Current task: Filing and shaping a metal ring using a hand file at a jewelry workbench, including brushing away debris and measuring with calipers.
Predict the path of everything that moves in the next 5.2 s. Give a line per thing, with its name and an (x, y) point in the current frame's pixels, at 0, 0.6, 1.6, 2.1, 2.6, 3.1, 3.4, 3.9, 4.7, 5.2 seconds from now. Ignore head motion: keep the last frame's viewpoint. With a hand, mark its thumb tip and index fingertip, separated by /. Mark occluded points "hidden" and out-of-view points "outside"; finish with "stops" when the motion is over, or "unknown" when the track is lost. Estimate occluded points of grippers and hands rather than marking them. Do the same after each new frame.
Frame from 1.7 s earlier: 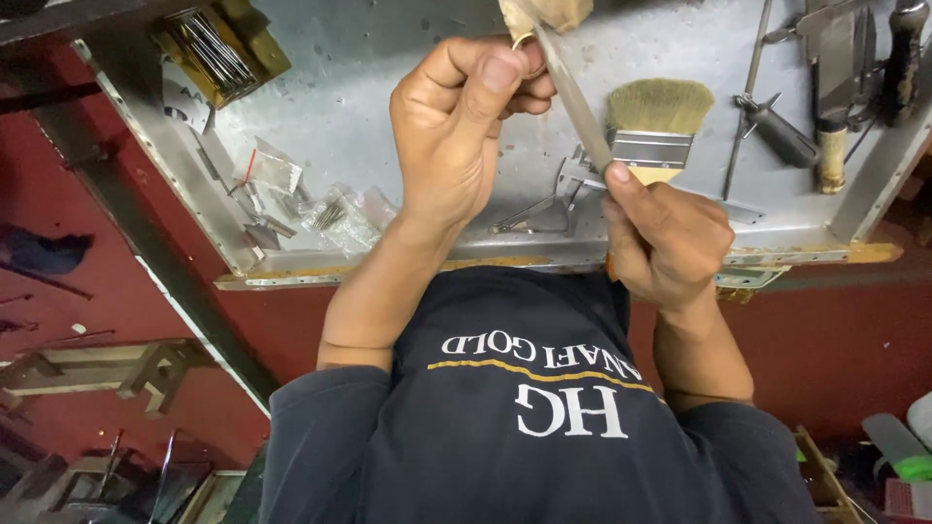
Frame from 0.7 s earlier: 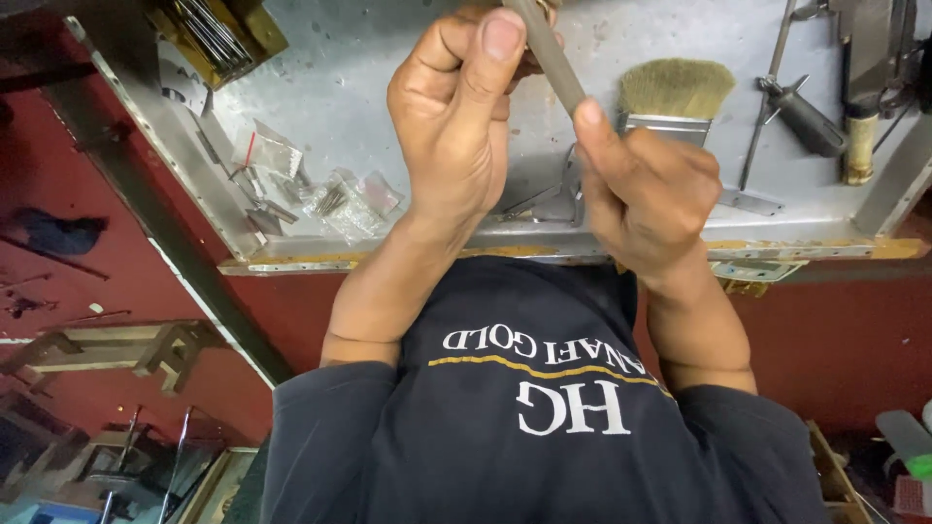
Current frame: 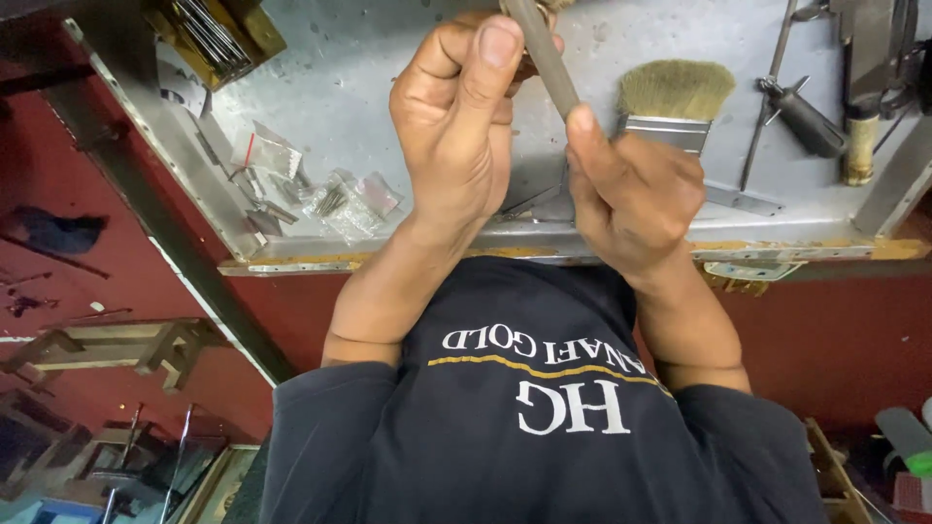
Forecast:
metal hand file: (548, 61) (574, 89) (569, 79) (560, 65) (548, 51) (580, 86) (571, 76) (551, 66) (538, 45) (574, 88)
right hand: (590, 140)/(583, 125) (602, 168)/(601, 154) (607, 154)/(602, 142) (604, 140)/(601, 130) (592, 132)/(589, 114) (610, 155)/(608, 142) (609, 153)/(601, 141) (585, 156)/(582, 137) (579, 130)/(576, 115) (606, 157)/(602, 144)

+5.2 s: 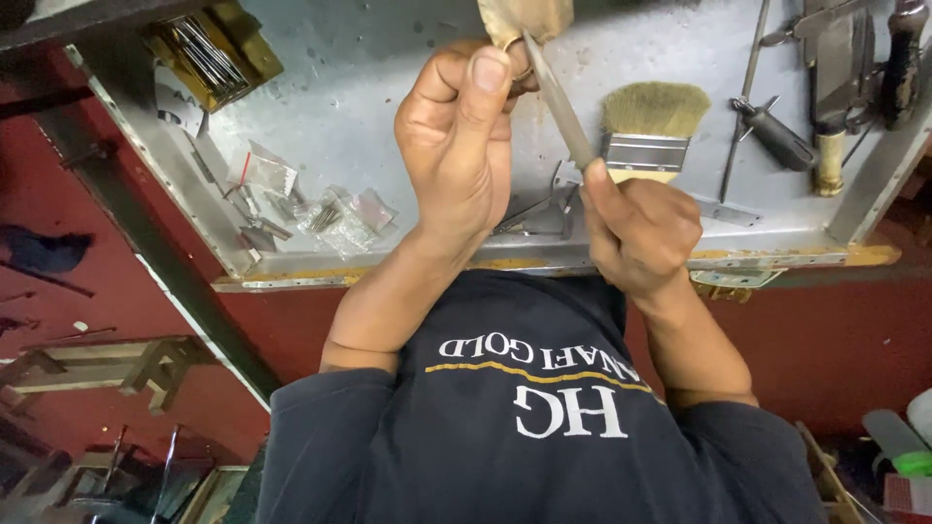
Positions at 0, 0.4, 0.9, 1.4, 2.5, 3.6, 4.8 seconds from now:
gold ring: (518, 57) (513, 53) (511, 68) (515, 59) (516, 58) (482, 123) (495, 133)
metal hand file: (561, 105) (546, 91) (527, 78) (554, 91) (611, 131) (672, 78) (715, 72)
paintbrush with orange-tipped handle: (645, 151) (645, 151) (645, 151) (645, 151) (645, 151) (645, 151) (615, 115)
left hand: (490, 68)/(500, 83) (488, 71)/(497, 87) (488, 67)/(496, 86) (491, 70)/(496, 95) (492, 67)/(500, 82) (466, 116)/(481, 126) (487, 142)/(489, 146)
right hand: (593, 170)/(588, 158) (583, 167)/(580, 156) (566, 156)/(567, 147) (594, 157)/(593, 148) (643, 182)/(639, 175) (672, 155)/(687, 128) (636, 119)/(657, 95)

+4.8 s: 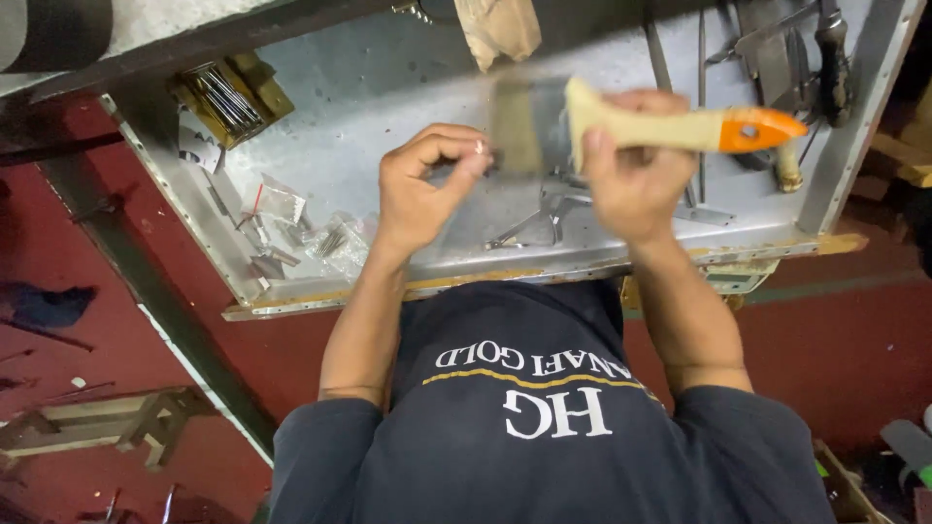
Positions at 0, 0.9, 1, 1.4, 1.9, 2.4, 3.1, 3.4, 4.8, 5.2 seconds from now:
gold ring: (481, 151) (499, 197) (502, 197) (496, 216) (504, 271) (504, 377) (503, 398) (515, 365) (517, 206) (510, 187)
metal hand file: (658, 70) (658, 70) (658, 70) (662, 110) (678, 124) (600, 218) (610, 216) (605, 194) (623, 127) (599, 132)
paintbrush with orange-tipped handle: (582, 127) (605, 159) (603, 166) (630, 158) stops
left hand: (474, 159)/(476, 163) (514, 214)/(453, 189) (517, 215)/(448, 192) (515, 228)/(437, 221) (522, 266)/(447, 281) (519, 349)/(420, 401) (523, 353)/(424, 450) (526, 324)/(439, 415) (525, 207)/(496, 188) (511, 188)/(508, 187)
right hand: (601, 129)/(616, 108) (595, 188)/(575, 184) (597, 208)/(572, 198) (672, 167)/(690, 164) (696, 171)/(699, 155) (624, 228)/(629, 222) (631, 224)/(640, 210) (577, 224)/(630, 213) (537, 198)/(532, 187) (519, 191)/(517, 174)

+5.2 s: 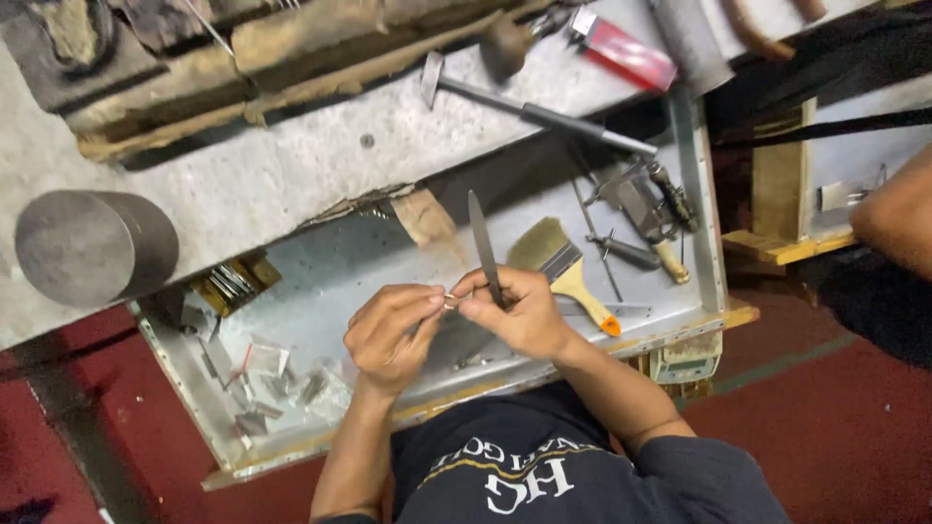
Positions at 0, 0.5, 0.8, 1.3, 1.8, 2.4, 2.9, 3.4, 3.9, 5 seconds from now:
gold ring: (450, 301) (437, 294) (440, 292) (447, 295) (447, 300) (457, 314) (470, 313) stops
metal hand file: (485, 253) (464, 250) (467, 250) (474, 250) (482, 253) (525, 252) (589, 277) (574, 252) (572, 305) (580, 282)
left hand: (448, 300)/(445, 299) (430, 291)/(430, 292) (432, 287)/(431, 285) (437, 288)/(436, 285) (435, 295)/(432, 290) (444, 314)/(442, 308) (460, 319)/(453, 306) (466, 321)/(458, 314) (460, 319)/(455, 307) (457, 320)/(457, 312)
right hand: (460, 304)/(457, 292) (447, 298)/(441, 285) (446, 300)/(444, 283) (454, 301)/(450, 289) (458, 305)/(454, 293) (471, 314)/(466, 303) (484, 309)/(485, 302) stops

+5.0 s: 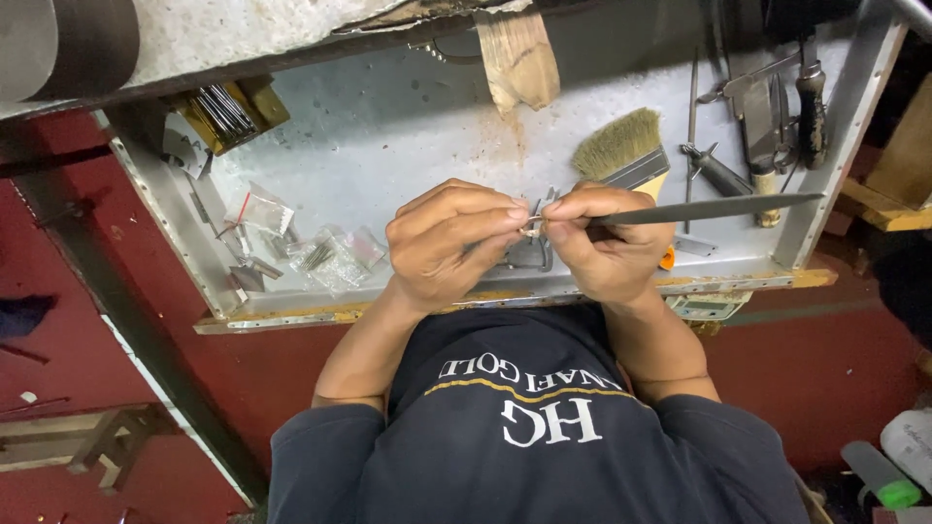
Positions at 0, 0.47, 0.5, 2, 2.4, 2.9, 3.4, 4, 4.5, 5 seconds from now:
gold ring: (533, 226) (532, 212) (526, 206) (506, 121) stops
metal hand file: (696, 210) (672, 166) (665, 162) (543, 150) (548, 153) (518, 122) (541, 151) (518, 125) (545, 155) (512, 123)
left hand: (523, 227)/(527, 217) (529, 225)/(529, 207) (526, 216)/(525, 200) (496, 129)/(497, 126) (496, 128)/(498, 129) (495, 130)/(494, 126) (495, 130)/(494, 127) stops
right hand: (546, 216)/(546, 208) (549, 209)/(548, 187) (560, 206)/(552, 180) (584, 206)/(577, 196) (588, 208)/(577, 195) (575, 190)/(560, 178) (583, 206)/(575, 195) (587, 188)/(561, 177) (589, 206)/(577, 196) (594, 189)/(562, 173)

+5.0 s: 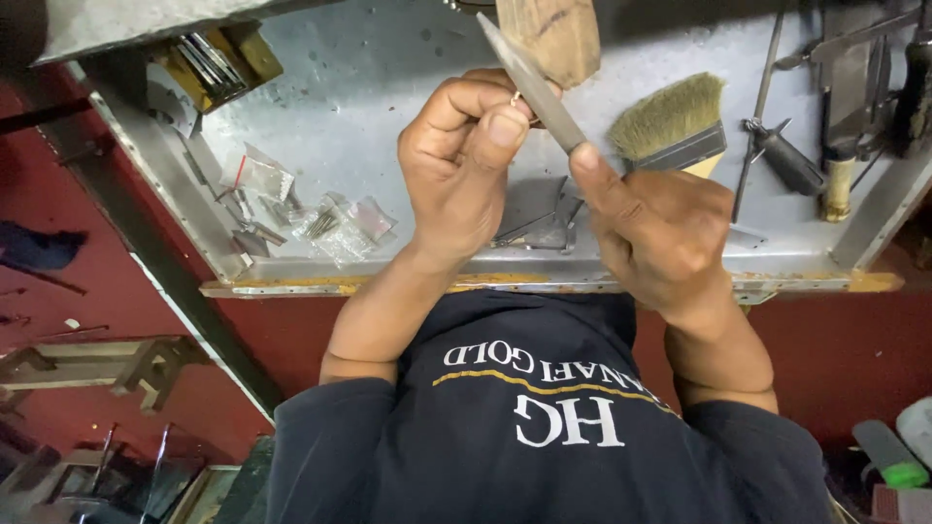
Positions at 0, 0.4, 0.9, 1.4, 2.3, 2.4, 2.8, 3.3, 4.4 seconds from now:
gold ring: (524, 106) (525, 105) (527, 101) (521, 105) (522, 101) (517, 107) (520, 102) (531, 103) (531, 170)
metal hand file: (537, 93) (538, 90) (577, 129) (531, 87) (570, 127) (534, 96) (537, 92) (576, 126) (603, 105)
left hand: (513, 116)/(515, 114) (513, 115)/(514, 109) (510, 118)/(512, 110) (512, 118)/(512, 112) (508, 122)/(512, 114) (505, 119)/(511, 115) (509, 117)/(512, 110) (514, 122)/(513, 113) (546, 198)/(486, 152)
right hand: (629, 175)/(592, 162) (632, 182)/(598, 164) (637, 190)/(620, 185) (629, 180)/(592, 166) (626, 193)/(609, 185) (617, 176)/(591, 163) (628, 178)/(591, 161) (644, 192)/(614, 185) (643, 185)/(616, 155)

